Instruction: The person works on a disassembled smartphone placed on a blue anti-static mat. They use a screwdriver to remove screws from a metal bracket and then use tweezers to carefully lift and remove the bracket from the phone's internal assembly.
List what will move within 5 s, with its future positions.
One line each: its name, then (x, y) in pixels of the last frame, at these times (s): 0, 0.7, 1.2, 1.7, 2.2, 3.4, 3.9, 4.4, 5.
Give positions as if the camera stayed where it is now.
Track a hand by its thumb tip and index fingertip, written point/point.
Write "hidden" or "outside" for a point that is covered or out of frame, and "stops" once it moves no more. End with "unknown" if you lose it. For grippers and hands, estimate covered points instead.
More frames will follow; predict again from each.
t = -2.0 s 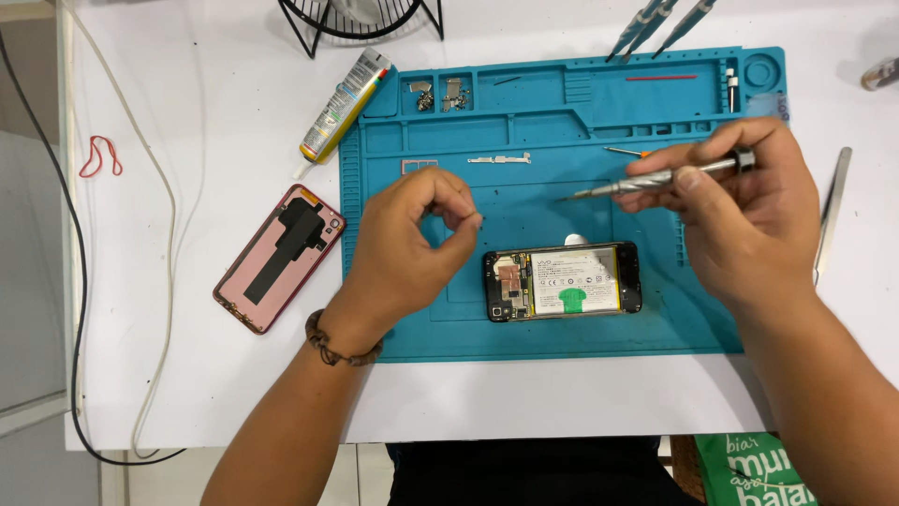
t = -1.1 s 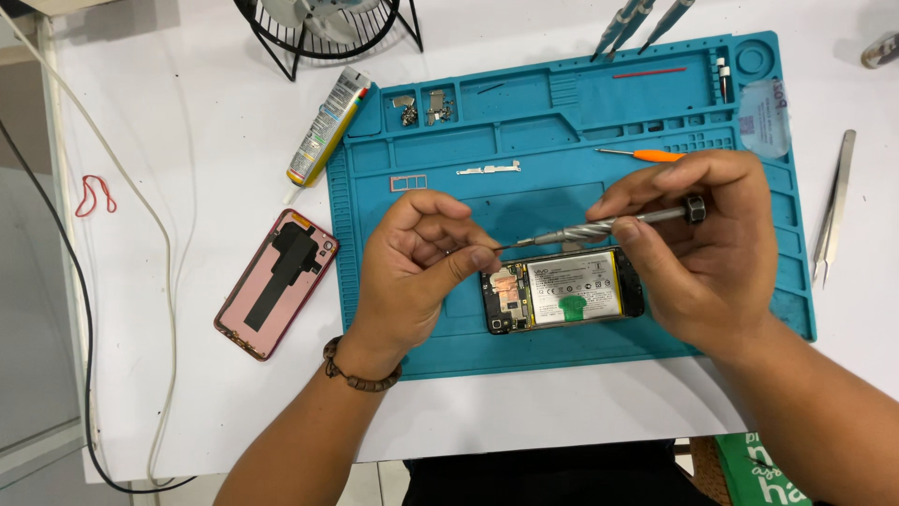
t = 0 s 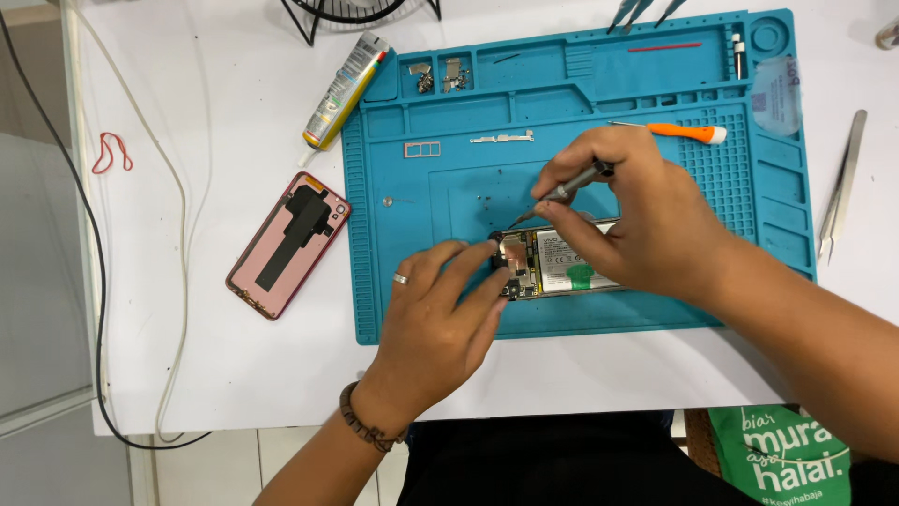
silver precision screwdriver: (559, 194) (538, 202) (526, 209) (514, 215) hidden (590, 192) (638, 185) (641, 173) (622, 200)
left hand: (502, 298)/(507, 272) (516, 300)/(504, 275) (507, 295)/(502, 274) (505, 291)/(502, 271) (499, 285)/(502, 270) (498, 292)/(499, 267) (479, 196)/(474, 208) (487, 197)/(489, 212) (499, 217)/(509, 219)
right hand: (546, 209)/(557, 168) (518, 223)/(526, 182) (487, 234)/(510, 216) (479, 239)/(515, 207) (508, 219)/(509, 203) (552, 209)/(565, 197) (616, 196)/(676, 153) (614, 184)/(697, 148) (604, 220)/(692, 182)

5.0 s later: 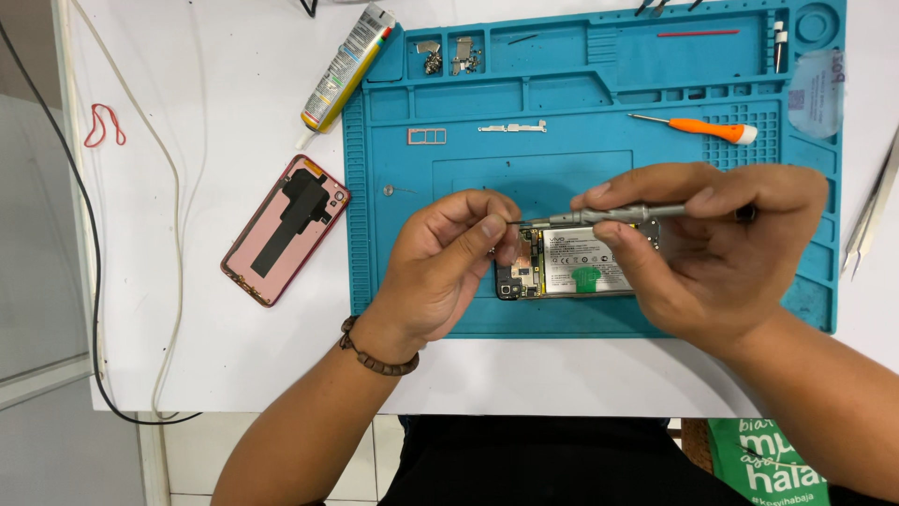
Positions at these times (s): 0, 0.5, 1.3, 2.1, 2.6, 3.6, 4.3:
silver precision screwdriver: (632, 215) (629, 225) (624, 226) (625, 222) (621, 223) (560, 241) (524, 260)
left hand: (499, 220)/(510, 222) (498, 228)/(507, 229) (498, 226)/(503, 230) (495, 227)/(503, 232) (494, 224)/(500, 225) (508, 305)/(501, 215) (502, 297)/(500, 222)
right hand: (611, 234)/(712, 202) (606, 245)/(709, 225) (598, 248)/(695, 230) (611, 246)/(709, 220) (606, 247)/(699, 228) (541, 253)/(562, 210) (498, 275)/(517, 245)

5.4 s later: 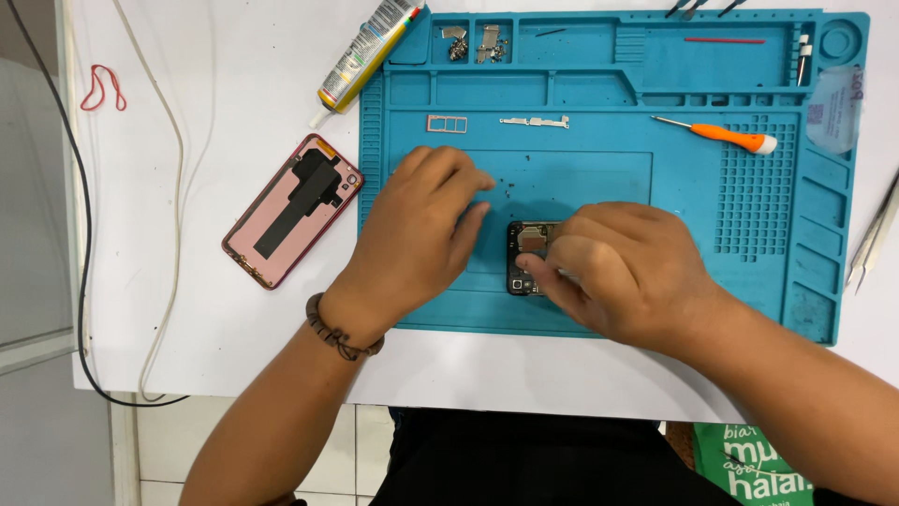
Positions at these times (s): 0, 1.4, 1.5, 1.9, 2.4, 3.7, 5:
silver precision screwdriver: hidden (661, 194) (667, 194) (663, 194) (641, 218) (565, 273) (552, 295)
left hand: (484, 204)/(493, 186) (513, 203)/(502, 158) (520, 210)/(512, 169) (517, 203)/(506, 171) (523, 203)/(502, 176) (514, 285)/(517, 237) (510, 289)/(518, 229)
right hand: (526, 257)/(564, 262) (632, 205)/(741, 176) (640, 205)/(751, 175) (638, 208)/(748, 184) (607, 243)/(696, 255) (553, 280)/(580, 265) (524, 307)/(587, 311)

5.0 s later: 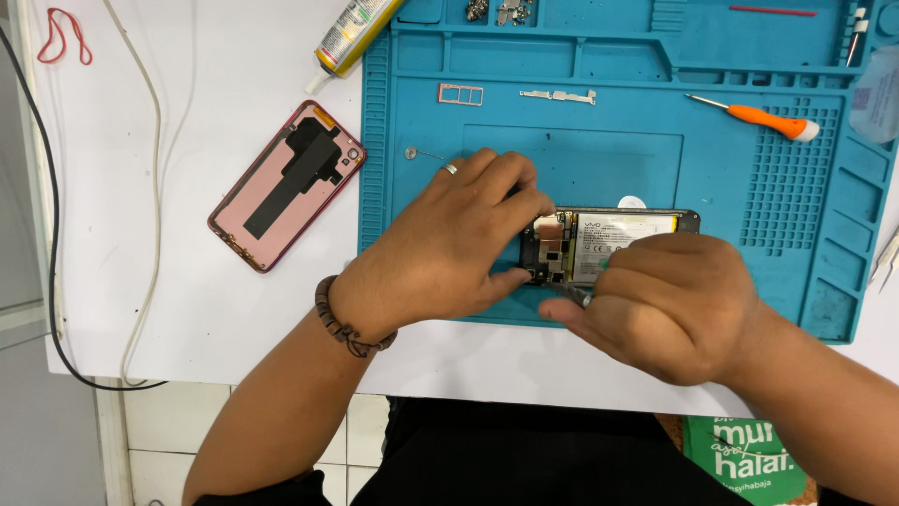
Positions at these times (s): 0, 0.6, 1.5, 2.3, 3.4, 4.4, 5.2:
silver precision screwdriver: (579, 295) (577, 306) (595, 317) (730, 185) (699, 203) (576, 285) (583, 280)
left hand: (525, 281)/(539, 218) (525, 280)/(543, 218) (534, 176)/(525, 171) (553, 194)/(543, 176) (579, 220)/(570, 155) (528, 258)/(527, 216) (536, 253)/(525, 204)
right hand: (547, 306)/(617, 314) (571, 326)/(602, 329) (570, 317)/(601, 333) (741, 177)/(828, 168) (681, 203)/(771, 189) (546, 301)/(591, 273) (575, 297)/(605, 297)

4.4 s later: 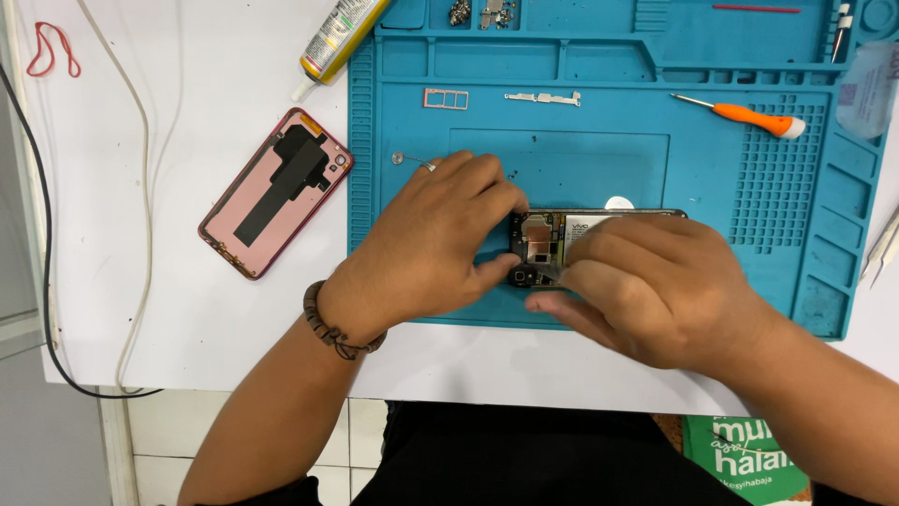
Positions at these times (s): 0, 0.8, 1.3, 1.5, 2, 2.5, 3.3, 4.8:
silver precision screwdriver: (559, 288) (565, 283) (566, 276) (566, 282) (557, 280) (713, 182) (683, 215) (568, 269)
left hand: (515, 260)/(513, 219) (522, 255)/(510, 207) (517, 181)/(518, 164) (522, 177)/(515, 175) (516, 163)/(511, 172) (544, 200)/(531, 157) (543, 199)/(524, 161) (510, 256)/(518, 200)
right hand: (530, 304)/(574, 275) (557, 300)/(586, 300) (555, 289)/(591, 290) (543, 306)/(585, 295) (554, 286)/(580, 286) (691, 185)/(810, 160) (649, 240)/(756, 234) (550, 272)/(584, 256)

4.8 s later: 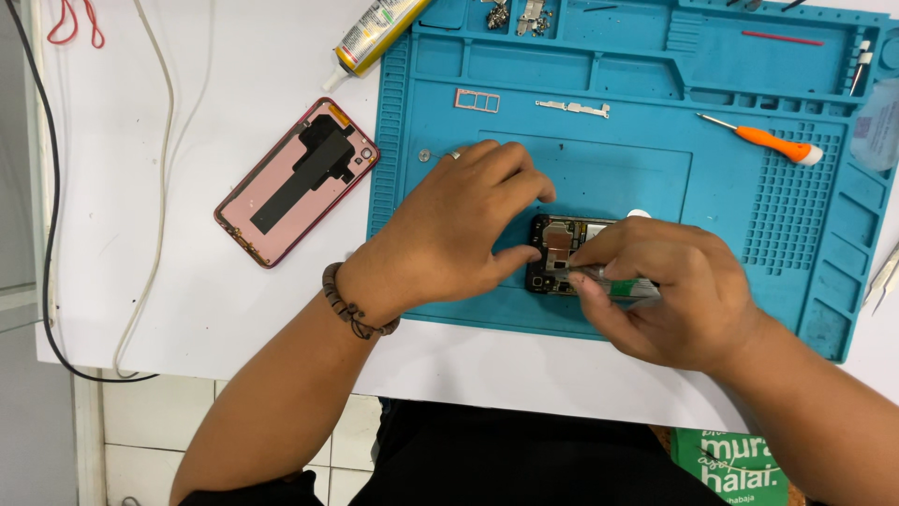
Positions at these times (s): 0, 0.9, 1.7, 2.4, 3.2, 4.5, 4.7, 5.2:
silver precision screwdriver: (598, 277) (577, 289) (564, 294) (646, 255) (736, 227) (599, 294) (593, 295) (569, 311)
left hand: (532, 261)/(546, 206) (527, 196)/(530, 180) (498, 184)/(514, 198) (535, 195)/(525, 196) (574, 220)/(566, 177) (535, 270)/(541, 206) stops
right hand: (578, 279)/(618, 265) (546, 298)/(611, 299) (542, 310)/(585, 291) (609, 275)/(663, 246) (698, 234)/(835, 219) (570, 298)/(605, 282) (564, 298)/(594, 285) (560, 316)/(577, 320)

